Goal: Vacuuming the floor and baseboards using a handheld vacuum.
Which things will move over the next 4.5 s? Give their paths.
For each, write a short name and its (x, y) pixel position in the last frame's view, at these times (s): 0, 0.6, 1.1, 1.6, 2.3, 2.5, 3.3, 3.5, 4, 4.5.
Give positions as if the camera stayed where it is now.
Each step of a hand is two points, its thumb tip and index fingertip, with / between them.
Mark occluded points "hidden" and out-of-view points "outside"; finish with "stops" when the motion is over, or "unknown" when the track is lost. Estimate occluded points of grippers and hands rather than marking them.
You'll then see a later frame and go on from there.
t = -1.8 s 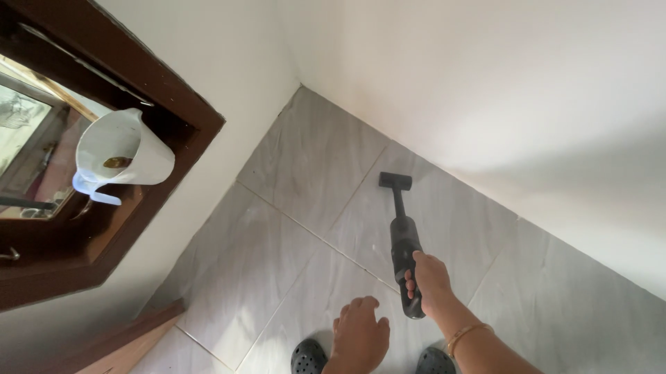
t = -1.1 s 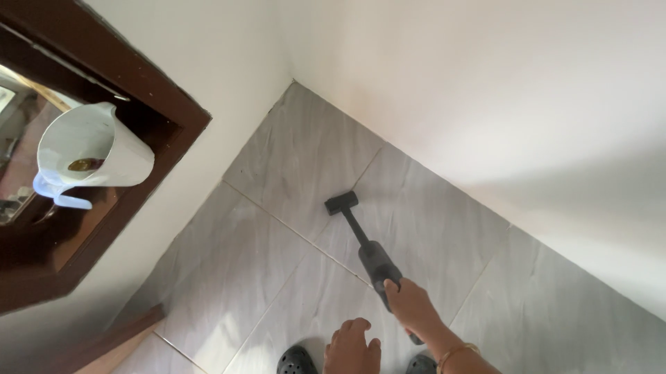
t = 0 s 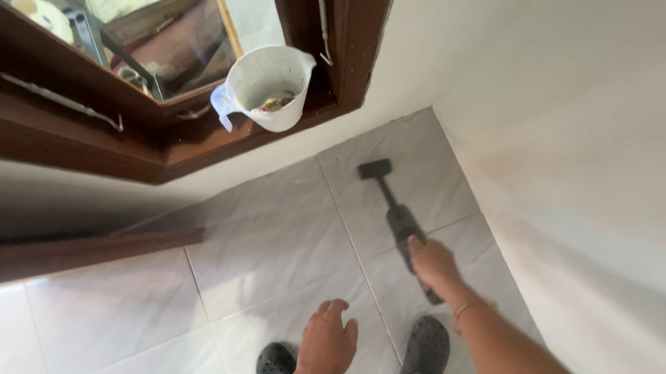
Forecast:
black handheld vacuum: (403, 224) (353, 213) (407, 192) (333, 220) (393, 189) (380, 195) (345, 213) (345, 212) (333, 213) (363, 274)
left hand: (353, 322)/(345, 305) (333, 265)/(316, 231) (302, 255)/(290, 214) (309, 273)/(293, 234) (327, 292)/(308, 253) (338, 301)/(316, 260) (310, 321)/(285, 283) (315, 322)/(291, 284) (321, 323)/(297, 284) (380, 340)/(351, 305)
right hand: (410, 236)/(417, 264) (367, 222)/(374, 250) (415, 194)/(418, 222) (349, 225)/(357, 250) (401, 206)/(402, 207) (389, 208)/(390, 208) (351, 231)/(370, 236) (346, 232)/(364, 238) (340, 234)/(358, 234) (375, 309)/(390, 304)

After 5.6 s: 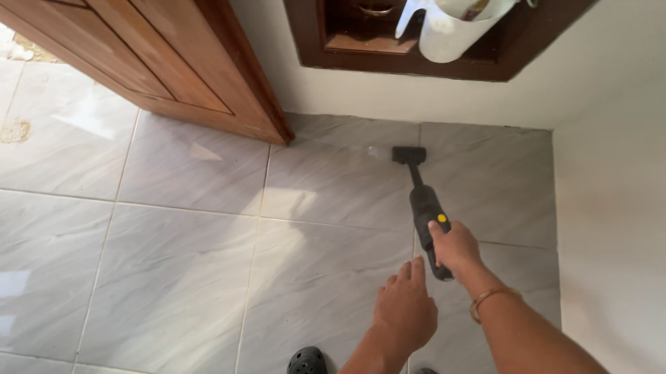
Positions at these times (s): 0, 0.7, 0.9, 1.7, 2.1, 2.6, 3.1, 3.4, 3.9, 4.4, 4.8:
black handheld vacuum: (426, 206) (417, 238) (417, 268) (420, 193) (418, 228) (418, 251) (424, 197) (421, 195) (446, 224) (470, 195) (368, 178)
left hand: (427, 304)/(413, 258) (392, 254)/(390, 211) (388, 260)/(389, 215) (378, 264)/(379, 221) (390, 289)/(392, 243) (397, 311)/(399, 263) (376, 285)/(379, 243) (367, 281)/(371, 238) (395, 291)/(401, 245) (372, 249)/(380, 207) (337, 244)/(340, 200)
right hand: (430, 222)/(439, 236) (420, 263)/(429, 277) (417, 299)/(429, 312) (425, 205)/(430, 224) (422, 246)/(425, 262) (421, 274)/(426, 289) (430, 208)/(435, 226) (426, 209)/(433, 227) (454, 248)/(463, 264) (477, 205)/(475, 224) (380, 189)/(388, 204)

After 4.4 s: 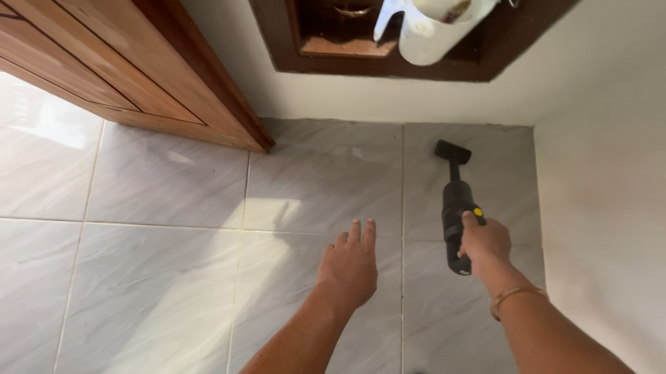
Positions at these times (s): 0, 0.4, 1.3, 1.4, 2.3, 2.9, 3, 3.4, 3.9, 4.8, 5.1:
black handheld vacuum: (458, 203) (353, 189) (373, 203) (348, 205) (388, 214) (236, 265) (209, 286) (234, 261) (249, 264) (254, 279) (252, 300)
left hand: (360, 267)/(366, 222) (323, 264)/(324, 217) (290, 287)/(288, 239) (280, 293)/(278, 244) (244, 321)/(241, 270) (197, 357)/(185, 305) (189, 367)/(173, 316) outside/(155, 334) outside/(161, 340) outside outside
right hand: (465, 213)/(464, 232) (367, 202)/(375, 215) (374, 218)/(387, 232) (350, 224)/(364, 236) (391, 227)/(403, 245) (248, 282)/(267, 282) (224, 303)/(247, 298) (248, 280)/(270, 272) (255, 288)/(278, 283) (266, 299)/(287, 285) (263, 316)/(286, 307)

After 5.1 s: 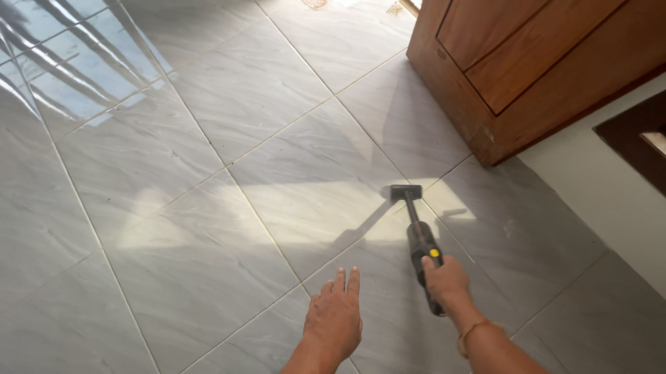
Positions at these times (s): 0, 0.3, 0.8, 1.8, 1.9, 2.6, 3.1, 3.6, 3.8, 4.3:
black handheld vacuum: (421, 240) (342, 257) (361, 242) (321, 256) (330, 256) (413, 243) (340, 287) (457, 241) (429, 252) (344, 304)
left hand: (351, 316)/(350, 267) (322, 327)/(319, 278) (306, 314)/(305, 267) (321, 306)/(318, 258) (319, 307)/(317, 260) (331, 318)/(330, 268) (330, 319)/(327, 269) (337, 320)/(340, 273) (340, 321)/(343, 274) (334, 328)/(333, 277)
right hand: (425, 257)/(435, 268) (348, 282)/(362, 281) (371, 267)/(386, 262) (331, 280)/(346, 282) (342, 281)/(355, 282) (420, 266)/(434, 270) (349, 314)/(361, 313) (459, 263)/(473, 270) (436, 277)/(451, 280) (349, 329)/(361, 329)

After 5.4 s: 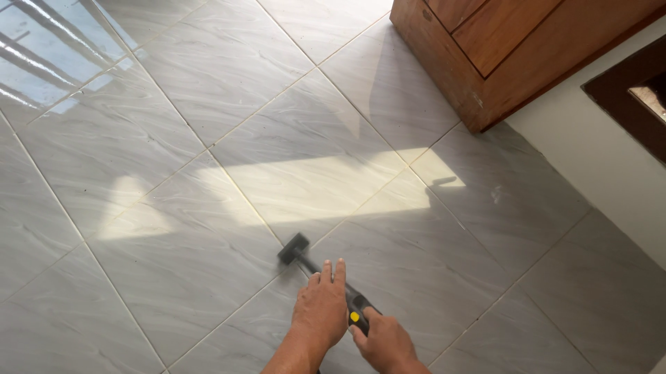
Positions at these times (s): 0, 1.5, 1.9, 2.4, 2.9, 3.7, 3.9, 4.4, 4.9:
black handheld vacuum: (349, 298) (265, 208) (185, 242) (238, 188) (305, 135) (185, 186) (226, 149) (179, 187) (167, 198)
left hand: (338, 307)/(337, 261) (236, 305)/(226, 260) (177, 315)/(165, 272) (205, 286)/(188, 248) (229, 241)/(212, 206) (157, 266)/(149, 230) (159, 258)/(150, 223) (156, 256)/(150, 220) (127, 261)/(122, 222)
right hand: (356, 325)/(369, 319) (268, 225)/(287, 230) (195, 258)/(217, 254) (249, 203)/(267, 203) (308, 147)/(326, 153) (198, 198)/(216, 197) (236, 162)/(255, 164) (186, 200)/(205, 204) (177, 214)/(198, 212)

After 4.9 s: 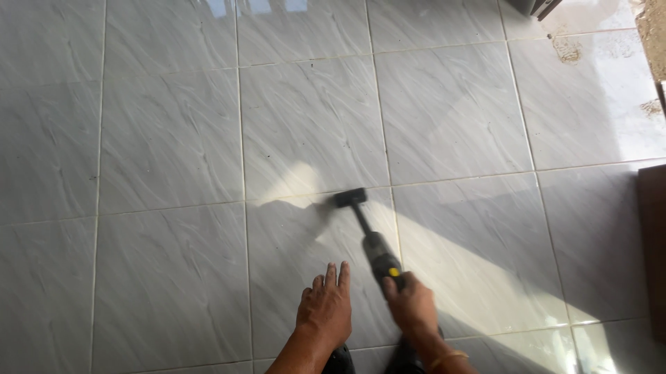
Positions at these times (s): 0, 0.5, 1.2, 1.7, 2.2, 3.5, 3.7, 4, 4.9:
black handheld vacuum: (378, 252) (478, 242) (397, 227) (432, 205) (413, 154) (401, 165) (406, 205) (401, 202) (398, 69)
left hand: (340, 313)/(343, 262) (372, 296)/(372, 248) (369, 285)/(368, 239) (415, 248)/(410, 204) (382, 227)/(382, 185) (371, 223)/(371, 181) (381, 217)/(382, 176) (378, 207)/(379, 167) (372, 162)/(364, 130)
right hand: (387, 281)/(398, 284) (480, 260)/(489, 271) (406, 255)/(415, 257) (436, 230)/(447, 237) (416, 175)/(426, 186) (410, 183)/(419, 196) (413, 232)/(423, 245) (406, 226)/(416, 238) (403, 76)/(413, 92)

